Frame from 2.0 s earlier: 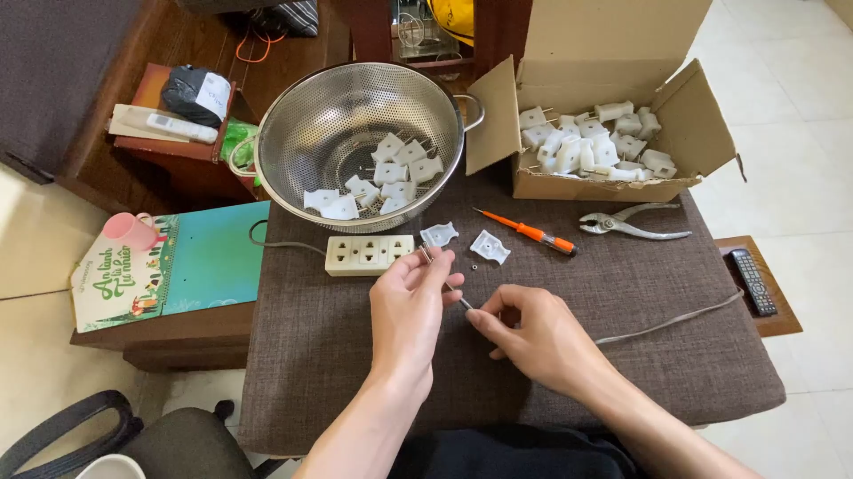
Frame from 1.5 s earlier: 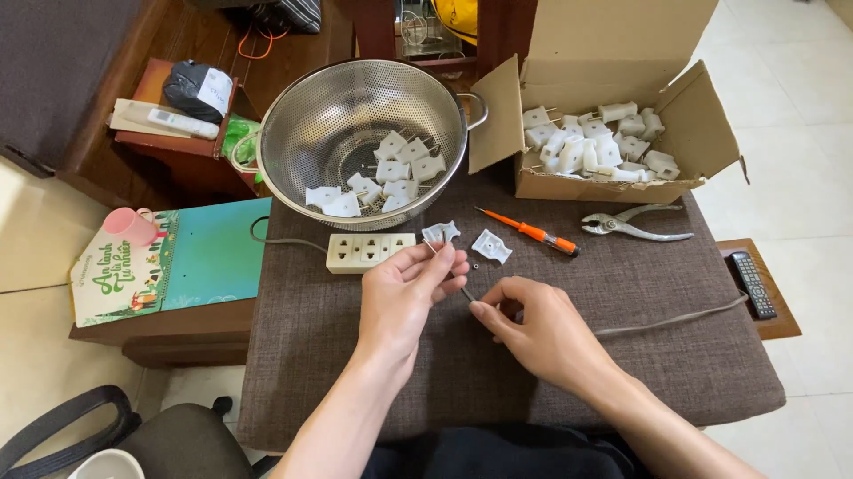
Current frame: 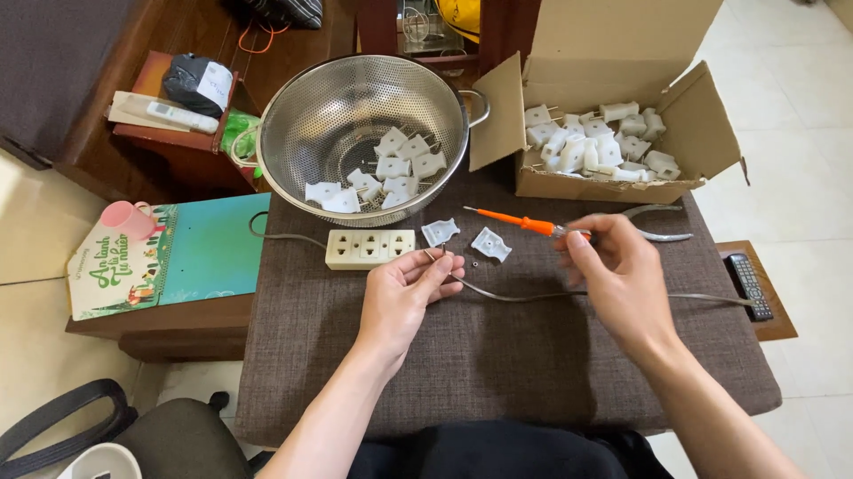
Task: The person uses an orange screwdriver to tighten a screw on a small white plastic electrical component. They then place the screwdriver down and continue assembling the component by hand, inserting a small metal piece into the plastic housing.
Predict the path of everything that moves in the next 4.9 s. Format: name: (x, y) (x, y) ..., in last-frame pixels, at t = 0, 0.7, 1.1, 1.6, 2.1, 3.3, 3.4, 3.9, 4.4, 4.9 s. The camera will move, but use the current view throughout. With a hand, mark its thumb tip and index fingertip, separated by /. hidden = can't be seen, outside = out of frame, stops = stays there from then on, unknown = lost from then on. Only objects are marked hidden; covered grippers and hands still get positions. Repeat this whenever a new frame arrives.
orange screwdriver: (528, 224) (518, 255) (520, 259) (514, 263) stops
right hand: (572, 238)/(569, 225) (546, 237)/(540, 243) (550, 241)/(540, 251) (542, 249)/(534, 263) (546, 245)/(530, 261) (551, 248)/(534, 264) (549, 248)/(533, 265) (549, 242)/(535, 275) (541, 256)/(538, 286) (543, 253)/(528, 274)

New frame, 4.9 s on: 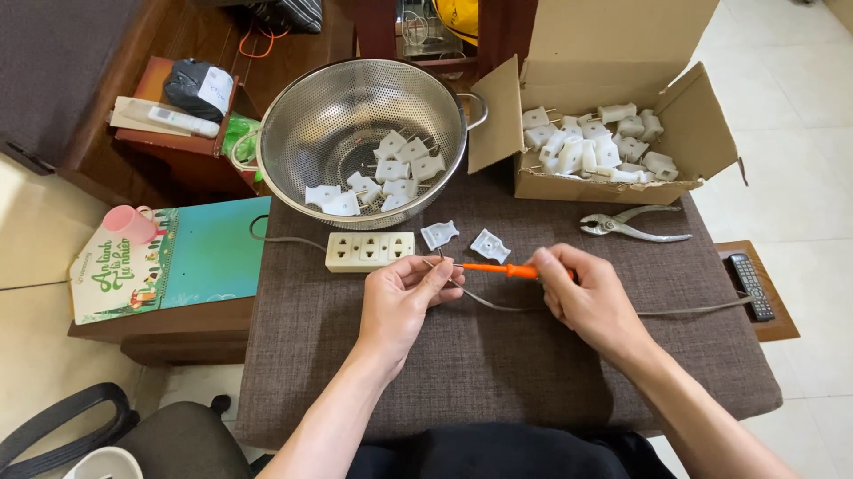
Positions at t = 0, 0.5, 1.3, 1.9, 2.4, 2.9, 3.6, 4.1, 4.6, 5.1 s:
right hand: (540, 255)/(526, 277) (543, 260)/(525, 256) (533, 275)/(531, 262) (539, 257)/(525, 273) (546, 253)/(525, 270) (540, 256)/(524, 272) (534, 271)/(526, 270) stops

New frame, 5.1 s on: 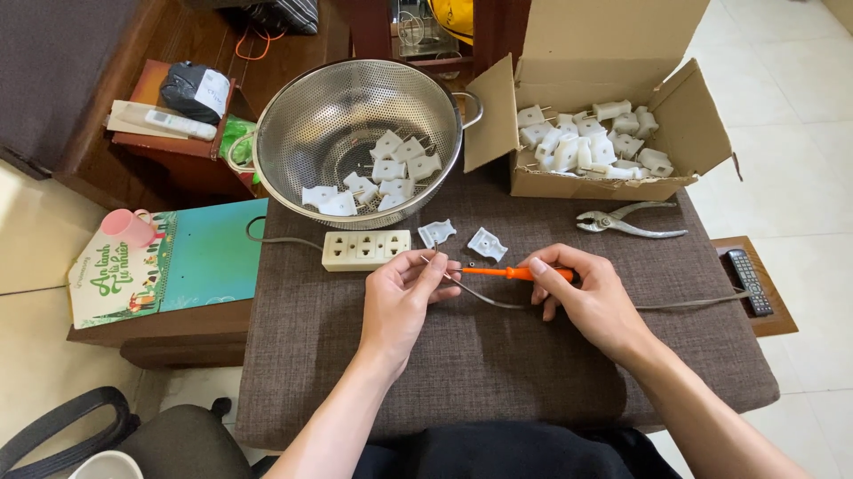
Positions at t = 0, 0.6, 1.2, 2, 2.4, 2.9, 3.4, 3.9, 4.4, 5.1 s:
orange screwdriver: (513, 273) (520, 282) (530, 265) (529, 264) (532, 261) (532, 261) (531, 259) (532, 259) (529, 272) (524, 272)
grey electrical cord: (524, 306) (523, 322) stops
small metal plug pin: (436, 249) (451, 256) (463, 261) (465, 270) (468, 269) (469, 274) (464, 270) (462, 268) (459, 266) (451, 262)
left hand: (444, 256)/(445, 257) (458, 266)/(456, 265) (461, 277)/(459, 278) (456, 282)/(454, 275) (456, 282)/(457, 278) (459, 276)/(453, 278) (456, 278)/(454, 276) (440, 280)/(469, 270) (457, 276)/(449, 262) (455, 272)/(458, 247)
right hand: (533, 263)/(521, 270) (537, 271)/(526, 282) (551, 259)/(537, 264) (551, 257)/(537, 261) (554, 255)/(539, 258) (556, 255)/(539, 257) (555, 254)/(538, 256) (556, 255)/(540, 256) (550, 260)/(547, 272) (545, 264)/(541, 271)

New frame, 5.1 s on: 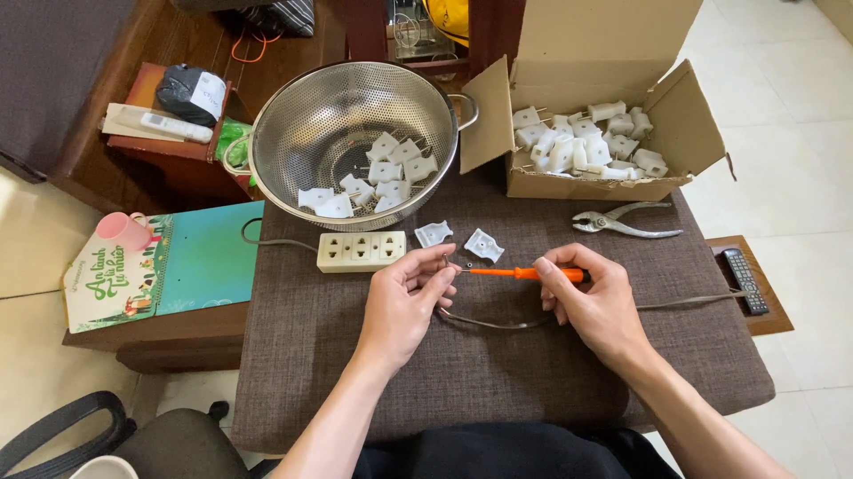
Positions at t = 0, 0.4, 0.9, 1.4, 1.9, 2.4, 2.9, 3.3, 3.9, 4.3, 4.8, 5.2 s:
right hand: (541, 265)/(537, 272) (533, 275)/(535, 273) (533, 270)/(532, 275) (542, 268)/(539, 265) (537, 263)/(539, 284) (536, 260)/(529, 268) (535, 262)/(540, 288) (540, 256)/(539, 295) (531, 276)/(527, 275) (530, 275)/(524, 276) (533, 266)/(530, 284) (545, 253)/(535, 274)

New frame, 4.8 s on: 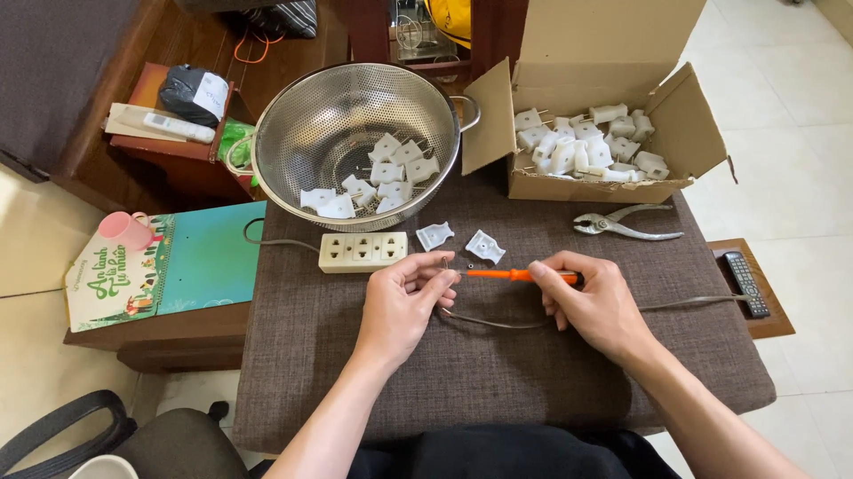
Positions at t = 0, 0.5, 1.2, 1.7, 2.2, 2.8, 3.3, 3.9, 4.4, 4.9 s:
orange screwdriver: (518, 275) (526, 261) (526, 260) (514, 257) (509, 264) (507, 272) stops
small metal plug pin: (446, 263) (465, 263) stops
left hand: (452, 275)/(453, 256) (452, 275)/(456, 254) (446, 316)/(445, 316) (445, 261)/(436, 246) (444, 270)/(443, 251) (443, 272)/(443, 255) (443, 273)/(448, 263) stops
right hand: (535, 267)/(531, 285) (546, 254)/(537, 275) (543, 252)/(546, 289) (535, 253)/(534, 287) (527, 262)/(520, 272) (526, 266)/(518, 275) (530, 262)/(520, 274) (533, 259)/(517, 272) stops

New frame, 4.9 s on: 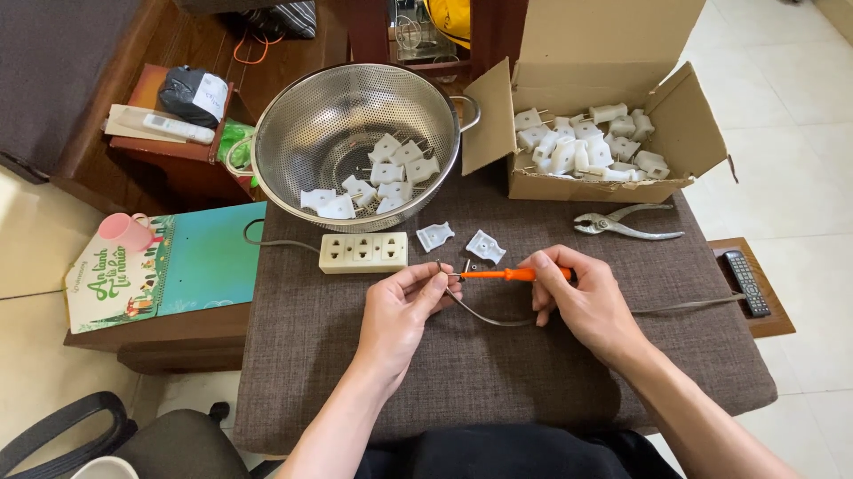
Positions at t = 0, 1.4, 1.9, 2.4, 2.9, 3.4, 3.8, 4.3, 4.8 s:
left hand: (444, 275)/(449, 267) (445, 275)/(448, 264) (446, 276)/(449, 267) (446, 275)/(449, 266) (444, 273)/(446, 264) (444, 274)/(446, 266) (443, 274)/(447, 267) (441, 273)/(443, 263) (436, 270)/(432, 249)

